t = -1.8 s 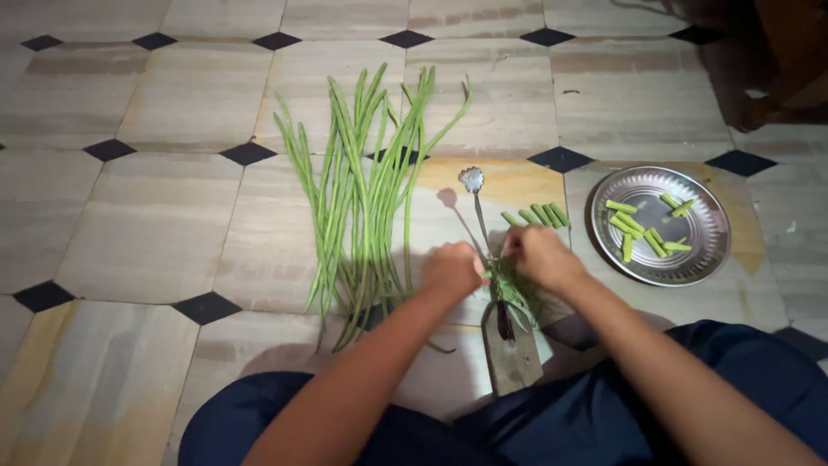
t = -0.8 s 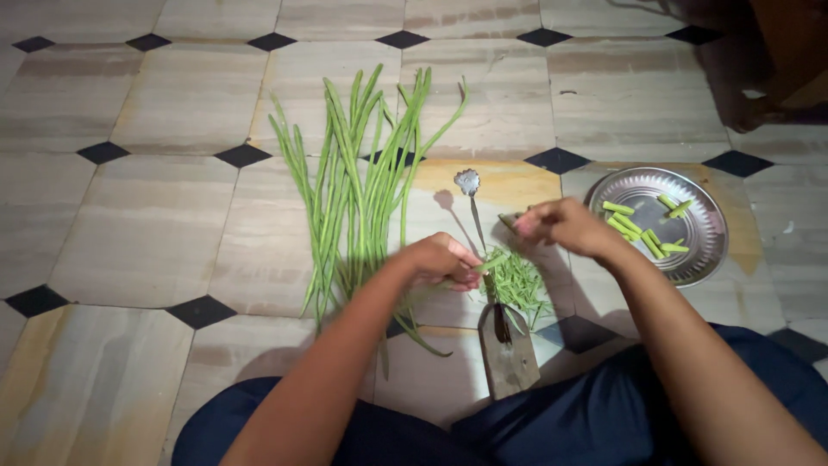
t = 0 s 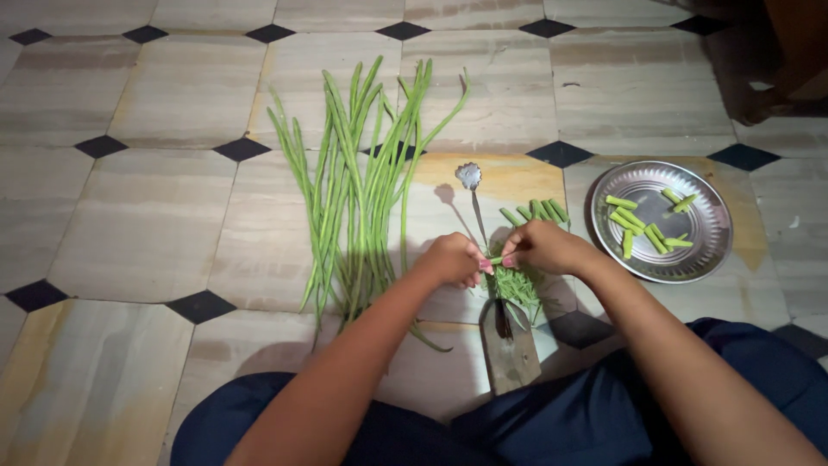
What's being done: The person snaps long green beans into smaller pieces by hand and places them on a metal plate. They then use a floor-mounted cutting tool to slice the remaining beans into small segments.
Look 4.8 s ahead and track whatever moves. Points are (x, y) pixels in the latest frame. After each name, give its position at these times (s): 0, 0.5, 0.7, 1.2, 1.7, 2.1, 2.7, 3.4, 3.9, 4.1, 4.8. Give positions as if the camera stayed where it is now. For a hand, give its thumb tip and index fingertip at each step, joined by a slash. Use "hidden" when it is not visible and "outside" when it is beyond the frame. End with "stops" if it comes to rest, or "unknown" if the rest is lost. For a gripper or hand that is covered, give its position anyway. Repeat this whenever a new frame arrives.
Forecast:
long green bean pod: (430, 273) (429, 265) (429, 258) (435, 283) (424, 268) (427, 262) (414, 260) (429, 279) (427, 273) (427, 273) (431, 260)
short green bean piece: hidden hidden hidden hidden hidden (497, 246) (523, 220) (527, 213) stops
left hand: (485, 261)/(490, 271) (480, 252)/(482, 253) (473, 241)/(480, 241) (491, 287)/(489, 297) (474, 245)/(477, 246) (474, 249)/(474, 244) (467, 244)/(463, 248) (476, 263)/(486, 253) (481, 267)/(486, 267) (480, 266)/(484, 268) (477, 243)/(476, 245)
right hand: (507, 264)/(506, 260) (515, 249)/(499, 248) (507, 241)/(494, 230) (516, 283)/(507, 281) (503, 245)/(493, 240) (501, 246)/(494, 241) (531, 231)/(530, 225) (511, 243)/(502, 239) (505, 262)/(500, 258) (503, 263)/(498, 258) (505, 240)/(494, 235)

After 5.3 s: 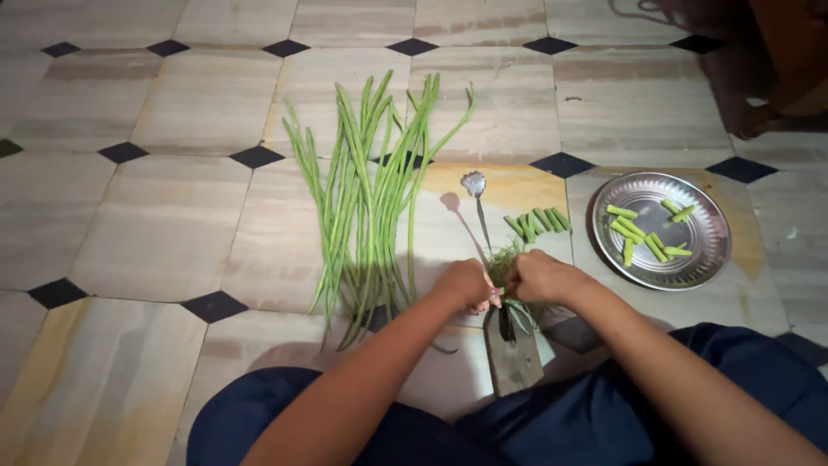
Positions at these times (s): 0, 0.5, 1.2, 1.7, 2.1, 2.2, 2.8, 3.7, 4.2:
long green bean pod: (445, 289) (439, 258) (447, 279) (442, 267) (439, 259) (438, 261) (434, 268) (452, 283) (453, 274)
short green bean piece: hidden hidden hidden hidden hidden (505, 251) (550, 231) (513, 259) (485, 255)
left hand: (503, 294)/(495, 304) (480, 243)/(483, 247) (500, 286)/(489, 287) (489, 263)/(482, 262) (484, 248)/(482, 248) (487, 253)/(482, 253) (491, 259)/(481, 266) (492, 280)/(504, 275) (495, 267)/(501, 258)
right hand: (516, 289)/(512, 287) (515, 246)/(502, 239) (517, 280)/(511, 273) (516, 261)/(509, 257) (511, 250)/(506, 242) (510, 252)/(505, 246) (560, 238)/(557, 232) (519, 265)/(506, 255) (518, 269)/(507, 265)

